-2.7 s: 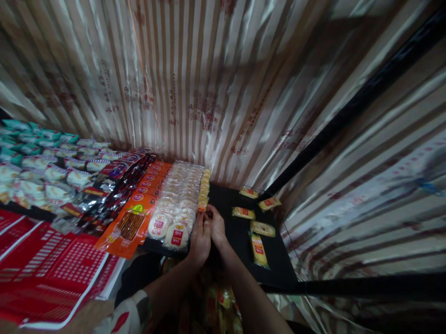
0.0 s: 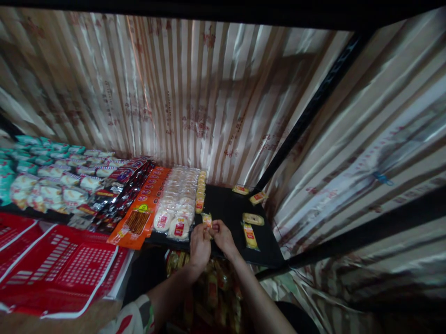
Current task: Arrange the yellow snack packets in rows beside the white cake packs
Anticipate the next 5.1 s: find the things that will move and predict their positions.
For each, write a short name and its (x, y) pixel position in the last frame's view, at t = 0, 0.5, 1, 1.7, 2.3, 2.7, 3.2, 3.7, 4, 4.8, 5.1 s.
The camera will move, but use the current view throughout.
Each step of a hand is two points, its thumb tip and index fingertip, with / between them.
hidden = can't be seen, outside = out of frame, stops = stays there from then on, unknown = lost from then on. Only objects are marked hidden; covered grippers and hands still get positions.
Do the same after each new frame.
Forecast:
yellow snack packet: (208, 223) (202, 211) (199, 211) (199, 210) (200, 212) (200, 212) (200, 212) (200, 212) (200, 212) hidden hidden
yellow snack packet: (240, 189) (240, 189) (240, 189) (240, 189) (240, 189) (242, 188) (224, 204) (214, 225) (209, 225) (199, 214) (199, 215)
left hand: (204, 232)/(207, 226) (203, 223)/(204, 217) (202, 223)/(201, 216) (202, 223)/(201, 216) (220, 223)/(221, 219) (221, 219)/(223, 215) unknown
right hand: (210, 229)/(211, 226) (205, 219)/(206, 215) (204, 216)/(203, 211) (202, 216)/(202, 212) (235, 201)/(233, 195) (242, 193)/(238, 187) (227, 201)/(226, 204) (217, 223)/(216, 226) (213, 230)/(212, 223) (201, 221)/(202, 213) (203, 221)/(202, 212)

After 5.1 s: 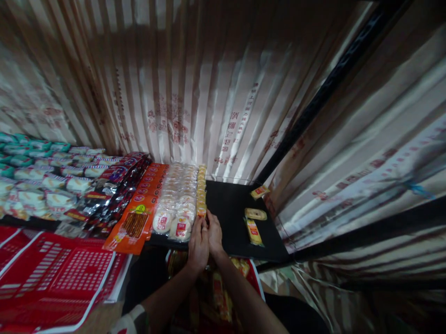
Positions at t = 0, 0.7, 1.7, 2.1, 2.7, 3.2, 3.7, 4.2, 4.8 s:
yellow snack packet: hidden hidden hidden (221, 287) (228, 292) (213, 276) (210, 264) (207, 236) (200, 223)
left hand: (203, 228)/(201, 218) (203, 236)/(203, 225) (217, 285)/(215, 282) (216, 294)/(217, 281) (220, 296)/(226, 286) (208, 274)/(208, 261) (201, 265)/(202, 251) (200, 240)/(201, 223) (195, 241)/(200, 228)
right hand: (205, 221)/(204, 211) (203, 222)/(206, 211) (224, 286)/(219, 279) unknown

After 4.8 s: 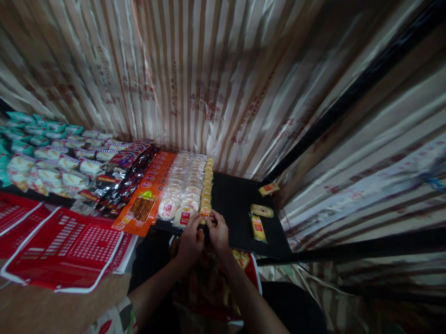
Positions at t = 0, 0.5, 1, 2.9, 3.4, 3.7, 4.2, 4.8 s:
yellow snack packet: (259, 228) (259, 228) (259, 228) (222, 167) (216, 167) stops
yellow snack packet: (262, 211) (262, 211) (262, 211) (262, 211) (262, 211) (262, 211) (260, 202) (251, 223)
left hand: (200, 230)/(205, 218) (199, 230)/(204, 219) (210, 240)/(218, 232) (233, 173)/(228, 171) unknown
right hand: (208, 217)/(208, 211) (207, 216)/(209, 209) (230, 224)/(228, 216) unknown

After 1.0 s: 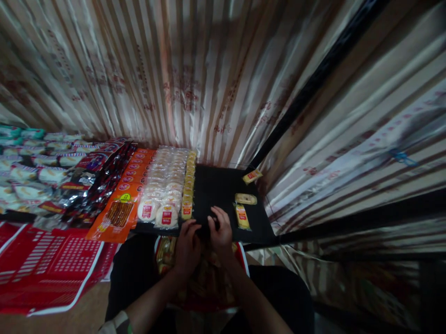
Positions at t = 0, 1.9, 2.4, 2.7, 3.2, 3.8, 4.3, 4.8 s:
yellow snack packet: (242, 217) (203, 159) (199, 159) stops
yellow snack packet: (245, 199) (245, 199) (245, 199) (245, 199) (243, 190) (235, 213) (232, 221) (227, 212)
left hand: (192, 237)/(201, 227) (215, 164)/(210, 162) unknown

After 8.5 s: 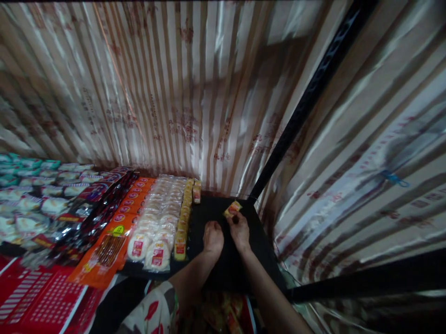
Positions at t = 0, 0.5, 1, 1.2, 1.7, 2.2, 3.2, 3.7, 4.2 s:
yellow snack packet: (232, 210) (204, 200) (196, 197) stops
yellow snack packet: hidden hidden hidden hidden hidden hidden hidden (186, 304) (197, 318)
left hand: (215, 224)/(219, 223) (204, 213)/(204, 208) (201, 209)/(201, 204) (202, 209)/(202, 204) unknown
right hand: (230, 216)/(230, 214) (205, 209)/(208, 200) (200, 207)/(199, 200) (201, 208)/(200, 200) (204, 209)/(203, 201) (212, 257)/(208, 243) (176, 323)/(172, 308) (190, 320)/(183, 318) (212, 317)/(205, 313)

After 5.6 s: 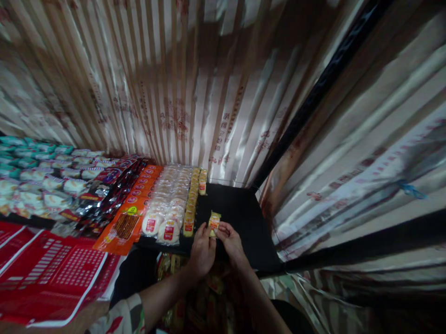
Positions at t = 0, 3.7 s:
yellow snack packet: (214, 224) (200, 192)
left hand: (211, 236)/(211, 226) (174, 271)/(179, 268)
right hand: (214, 229)/(217, 225) (176, 270)/(174, 263)

